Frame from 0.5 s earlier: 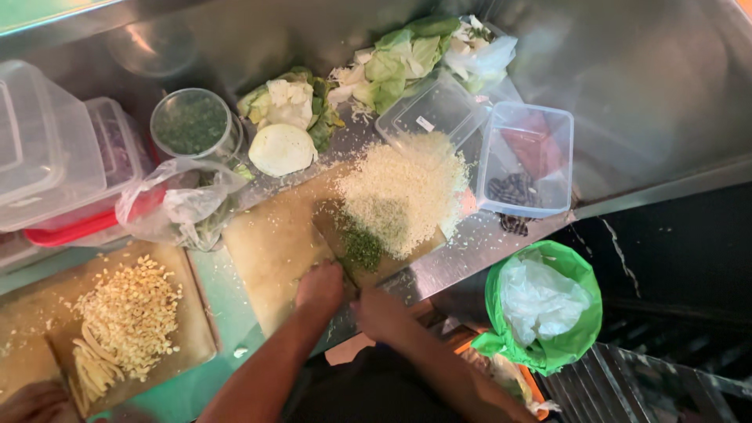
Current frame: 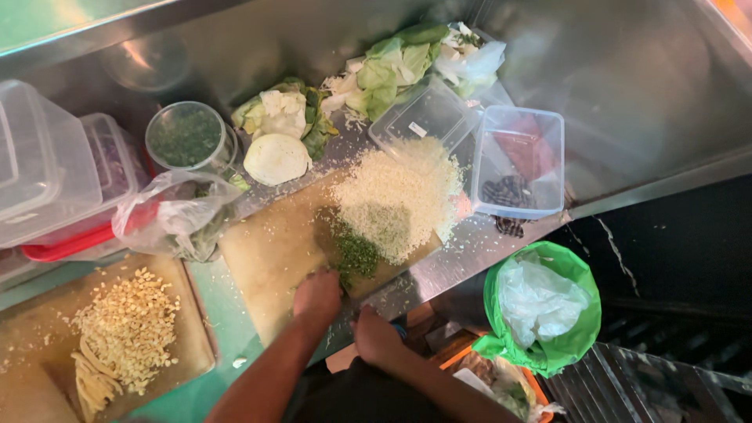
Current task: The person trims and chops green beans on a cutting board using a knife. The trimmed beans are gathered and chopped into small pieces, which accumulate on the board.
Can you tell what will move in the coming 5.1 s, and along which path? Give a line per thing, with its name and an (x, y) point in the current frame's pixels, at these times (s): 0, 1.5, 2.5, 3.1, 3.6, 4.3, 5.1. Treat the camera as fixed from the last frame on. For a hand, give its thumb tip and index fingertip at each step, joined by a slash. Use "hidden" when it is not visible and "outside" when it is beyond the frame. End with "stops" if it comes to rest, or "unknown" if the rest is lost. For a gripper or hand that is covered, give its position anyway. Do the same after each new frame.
kitchen knife: (345, 294) (354, 280) (354, 263) (318, 243) (343, 275) (344, 278) (356, 263)
bunch of green beans: (341, 281) (352, 291) (352, 286) (348, 295) (344, 287) (344, 291) (350, 288)
left hand: (338, 290)/(333, 284) (348, 304)/(347, 295) (349, 305)/(343, 294) (339, 304)/(342, 283) (344, 306)/(339, 287) (343, 305)/(337, 291) (351, 307)/(342, 289)
right hand: (353, 324)/(365, 317) (371, 331)/(377, 324) (369, 305)/(379, 303) (344, 287)/(350, 282) (364, 314)/(379, 311) (364, 317)/(373, 308) (370, 304)/(384, 304)

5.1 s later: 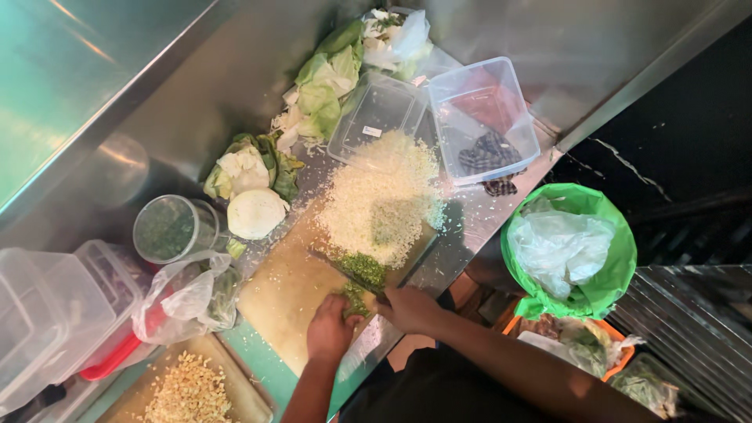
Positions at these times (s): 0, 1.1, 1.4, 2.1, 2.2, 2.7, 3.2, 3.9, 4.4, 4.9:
kitchen knife: (350, 275) (357, 286) (350, 286) (351, 287) (354, 288) (374, 285) (349, 295) (346, 297) (346, 287) (330, 279)
left hand: (361, 317)/(346, 304) (357, 317)/(334, 284) (356, 317)/(340, 309) (357, 319)/(343, 311) (357, 320)/(343, 311) (357, 318)/(343, 305) (357, 318)/(345, 303) (356, 317)/(348, 306) (357, 313)/(347, 305) (354, 320)/(347, 316)
right hand: (375, 309)/(391, 304) (388, 321)/(401, 312) (383, 321)/(396, 310) (390, 321)/(401, 315) (392, 322)/(404, 318) (405, 326)/(420, 321) (384, 323)/(393, 318) (378, 328)/(388, 322) (382, 318)/(395, 309) (363, 318)/(373, 308)

